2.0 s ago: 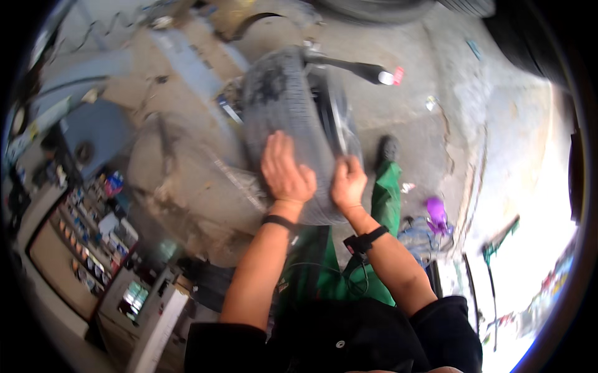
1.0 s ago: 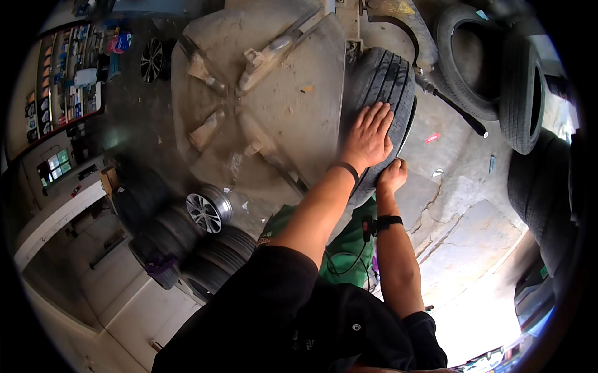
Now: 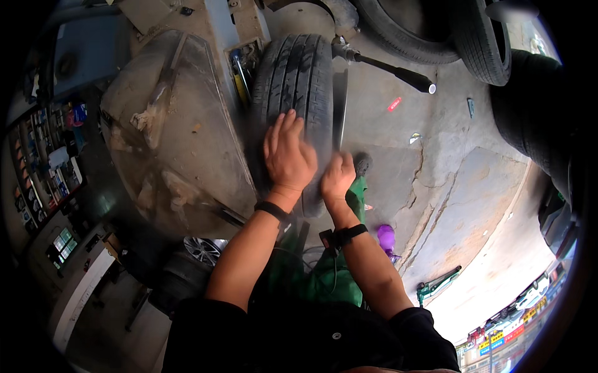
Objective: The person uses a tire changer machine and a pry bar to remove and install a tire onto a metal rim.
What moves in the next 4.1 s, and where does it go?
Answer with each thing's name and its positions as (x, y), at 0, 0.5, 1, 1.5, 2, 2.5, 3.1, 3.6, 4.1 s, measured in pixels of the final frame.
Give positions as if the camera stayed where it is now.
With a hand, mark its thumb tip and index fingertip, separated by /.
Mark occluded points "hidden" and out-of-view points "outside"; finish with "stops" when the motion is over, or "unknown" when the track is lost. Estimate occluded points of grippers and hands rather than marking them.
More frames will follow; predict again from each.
car tire on alloy rim: (297, 121) (299, 116) (309, 120) (306, 118) (314, 112) (317, 118) (293, 118) (294, 118) (300, 116)
left hand: (300, 141)/(299, 119) (301, 138)/(301, 117) (318, 196)/(308, 176) (307, 224)/(304, 205) (320, 205)/(318, 198) (326, 214)/(324, 201) (322, 195)/(318, 197) (318, 188)/(310, 185) (308, 187)/(296, 182)
right hand: (340, 155)/(333, 155) (344, 152)/(337, 153) (344, 145)/(349, 144) (350, 146)/(344, 147) (354, 156)/(347, 154) (324, 84)/(324, 76) (279, 79)/(279, 62) (285, 77)/(281, 68) (346, 130)/(354, 126)

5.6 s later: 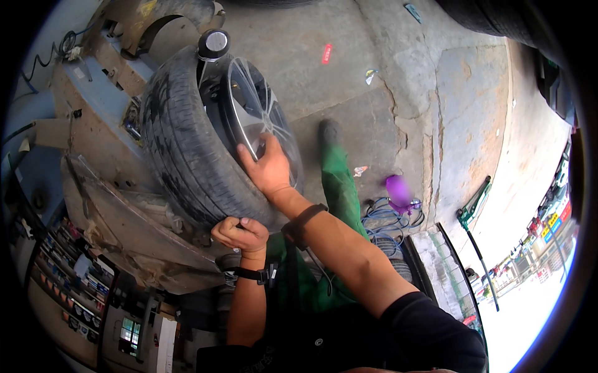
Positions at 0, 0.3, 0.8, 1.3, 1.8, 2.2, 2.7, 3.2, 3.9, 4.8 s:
car tire on alloy rim: (217, 140) (218, 138) (217, 131) (214, 141) (238, 121) (236, 120) (237, 102) (249, 93) (232, 105) (223, 126)
bead breaker arm with black lever handle: (211, 47) (211, 47) (211, 47) (211, 47) (211, 47) (211, 47) (211, 47) (211, 47) (211, 47) outside
left hand: (243, 216)/(238, 220) (244, 215)/(239, 219) (256, 202)/(250, 207) (272, 195)/(264, 197) (300, 178)/(294, 178) (316, 174)/(307, 171) (326, 181)/(319, 179) (333, 176)/(328, 176) (314, 185)/(310, 182) (265, 154)/(242, 128)
right hand: (242, 147)/(264, 137) (240, 147)/(265, 137) (248, 133)/(266, 122) (265, 118)/(275, 113) (292, 97)/(297, 96) (181, 165)/(179, 163) (193, 146)/(194, 141) stops

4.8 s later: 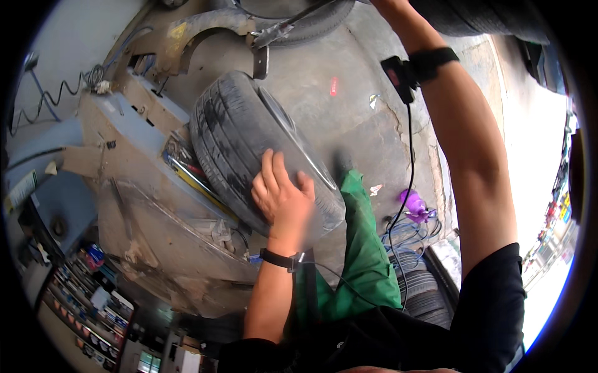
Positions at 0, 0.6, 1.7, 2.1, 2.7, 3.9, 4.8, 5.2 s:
car tire on alloy rim: (263, 154) (266, 159) (268, 162) (270, 162) (262, 166) (244, 164) (234, 167) (233, 166)
bead breaker arm with black lever handle: (313, 9) (278, 8) (282, 18) (280, 18) (257, 59) (302, 108) stops
left hand: (299, 173)/(280, 154) (295, 186)/(275, 170) (296, 189)/(276, 172) (293, 189)/(273, 173) (286, 199)/(266, 184) (280, 210)/(262, 199) (272, 125)/(236, 132) (276, 127)/(240, 133)
right hand: outside outside outside outside outside/(247, 3) (266, 125)/(269, 125) (250, 125)/(250, 125) (249, 126)/(249, 125)

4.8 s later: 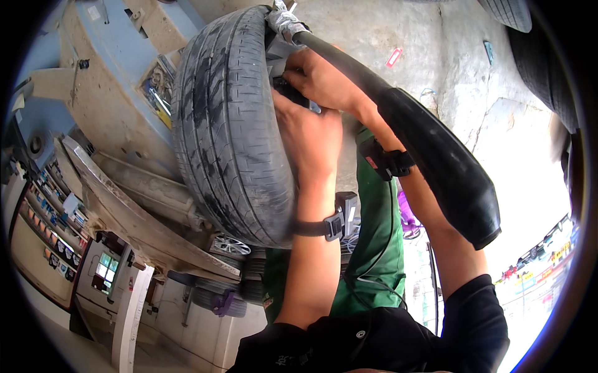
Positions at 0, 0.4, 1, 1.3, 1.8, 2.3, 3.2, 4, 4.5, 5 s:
right hand: (291, 77)/(290, 75) (287, 75)/(288, 73) (272, 75)/(275, 71) (270, 73)/(271, 70) (272, 80)/(269, 77) (273, 85)/(264, 77) (275, 80)/(268, 76) (278, 74)/(280, 70) (278, 78)/(275, 74) (282, 70)/(279, 68)

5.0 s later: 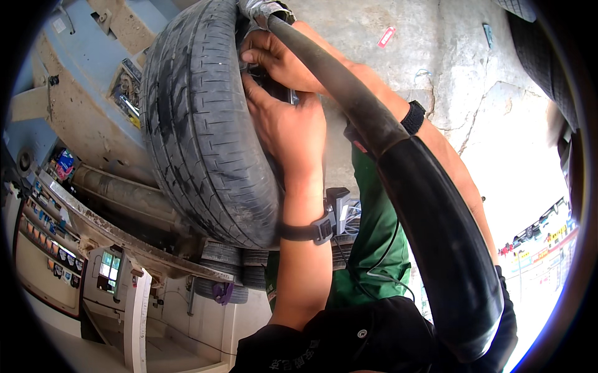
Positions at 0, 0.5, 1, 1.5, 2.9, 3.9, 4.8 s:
left hand: (308, 79)/(238, 66) (306, 82)/(241, 66) (303, 78)/(245, 66) (294, 90)/(240, 69) (296, 92)/(236, 70) (296, 90)/(239, 73) (308, 86)/(245, 65)
right hand: (259, 60)/(257, 57) (258, 61)/(259, 57) (253, 63)/(256, 59) (249, 44)/(248, 43) (247, 51)/(258, 45) (248, 47)/(250, 35) (257, 47)/(260, 47)

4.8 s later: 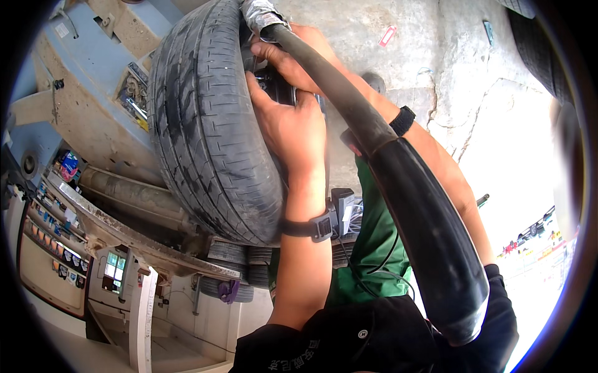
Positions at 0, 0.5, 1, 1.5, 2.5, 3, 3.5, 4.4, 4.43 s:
car tire on alloy rim: (227, 121) (227, 124) (228, 122) (228, 122) (228, 124) (234, 137) (237, 143) stops
small thin metal tool: (253, 58) hidden hidden hidden hidden (254, 42) (250, 48) (255, 45) (256, 43)
left hand: (310, 87)/(249, 68) (312, 82)/(247, 64) (309, 84)/(252, 67) (312, 79)/(253, 66) (307, 101)/(250, 82) (228, 183)/(179, 156) (223, 191)/(183, 157) (228, 188)/(189, 157) (229, 189)/(189, 157)
right hand: (260, 50)/(262, 49) (253, 63)/(254, 56) (262, 57)/(261, 56) (257, 61)/(259, 60) (256, 49)/(268, 55) (251, 53)/(254, 53) (254, 63)/(254, 57) (251, 53)/(248, 50) (252, 51)/(250, 49)

